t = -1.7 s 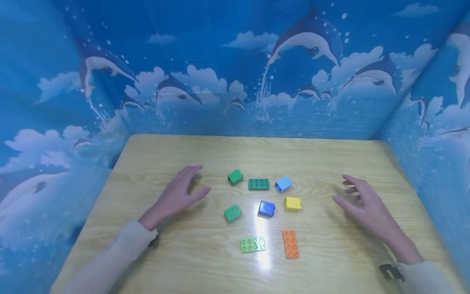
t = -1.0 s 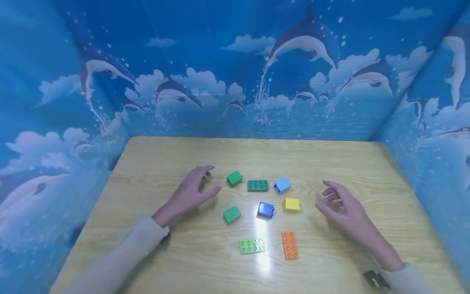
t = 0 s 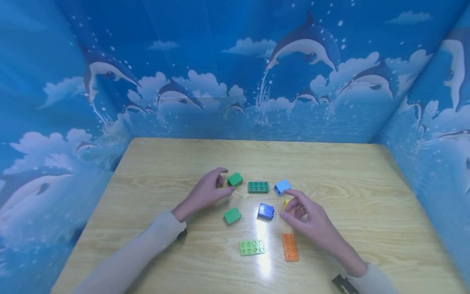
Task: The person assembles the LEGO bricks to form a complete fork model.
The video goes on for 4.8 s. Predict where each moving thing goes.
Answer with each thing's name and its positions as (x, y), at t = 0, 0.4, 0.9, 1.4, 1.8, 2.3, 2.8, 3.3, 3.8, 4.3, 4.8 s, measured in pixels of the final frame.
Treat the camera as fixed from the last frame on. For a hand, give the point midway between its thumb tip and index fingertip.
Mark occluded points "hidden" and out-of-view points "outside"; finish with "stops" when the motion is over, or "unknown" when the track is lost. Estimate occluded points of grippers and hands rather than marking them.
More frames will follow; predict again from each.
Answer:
green square brick: (235, 180) (235, 180) (235, 180) (236, 180) (233, 181) (228, 184) (222, 185) (218, 186) (214, 188) stops
left hand: (231, 179) (233, 180) (235, 180) (236, 181) (233, 182) (225, 186) (219, 188) (214, 189) stops
right hand: (282, 203) (264, 205) (248, 211) (236, 214) (232, 215) (232, 216) (232, 218) (231, 220) (230, 220) (229, 218) (229, 214)

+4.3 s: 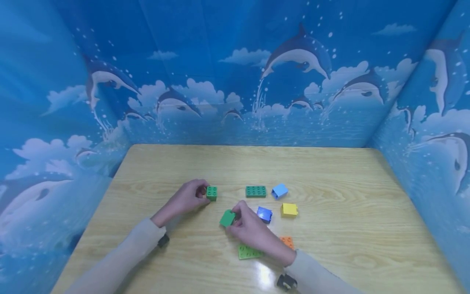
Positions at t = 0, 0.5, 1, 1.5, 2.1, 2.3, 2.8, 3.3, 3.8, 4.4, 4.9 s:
green square brick: (228, 219) (226, 219) (227, 215) (224, 211) (219, 199) (216, 195) (211, 190) stops
right hand: (227, 222) (227, 218) (229, 210) (226, 204) (219, 197) (217, 193) (212, 187) (209, 188) (206, 188) (206, 188) (209, 185)

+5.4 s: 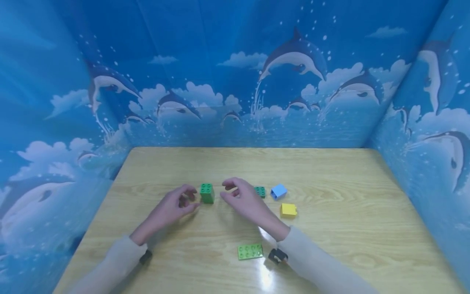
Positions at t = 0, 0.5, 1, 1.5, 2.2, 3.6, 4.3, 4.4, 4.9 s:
lime green flat plate: (250, 252) (250, 252) (250, 252) (250, 252) (250, 252) (247, 246) (249, 243) stops
orange flat plate: (288, 249) (288, 249) (288, 249) (288, 249) (288, 249) (283, 243) (273, 242) stops
left hand: (197, 200) (202, 216) (215, 226) (225, 231) (240, 247) (242, 248) unknown
right hand: (221, 189) (247, 195) (268, 212) (277, 226) (288, 244) (285, 247) (277, 244) stops

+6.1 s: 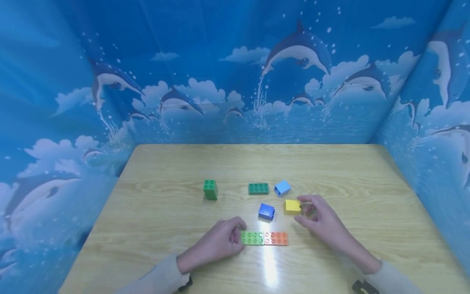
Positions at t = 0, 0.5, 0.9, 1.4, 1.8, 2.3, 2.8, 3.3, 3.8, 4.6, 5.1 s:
yellow square brick: (292, 207) (292, 207) (292, 207) (294, 209) (294, 213) (294, 221) (289, 230) (286, 234) stops
right hand: (296, 208) (296, 209) (296, 209) (297, 210) (297, 213) (296, 220) (289, 229) (284, 235) (284, 238) stops

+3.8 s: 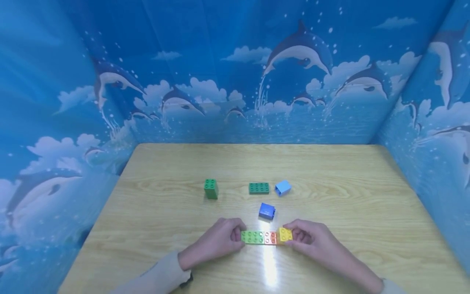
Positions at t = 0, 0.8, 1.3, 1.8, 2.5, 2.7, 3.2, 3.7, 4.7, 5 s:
right hand: (284, 237) (281, 239) (282, 238) (280, 236) (292, 201) (293, 193) (291, 186) (286, 187) (285, 190) (289, 188)

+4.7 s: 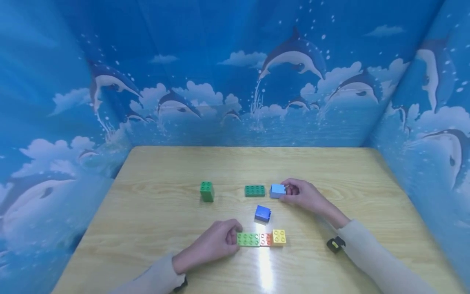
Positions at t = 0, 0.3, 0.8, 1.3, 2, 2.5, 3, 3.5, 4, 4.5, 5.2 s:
light blue square brick: (278, 191) (283, 188) (285, 193) (285, 199) (276, 210) (270, 216) (267, 226) (263, 235) (262, 237) stops
right hand: (281, 192) (285, 190) (289, 195) (287, 199) (279, 212) (273, 217) (268, 226) (263, 236) (262, 238) stops

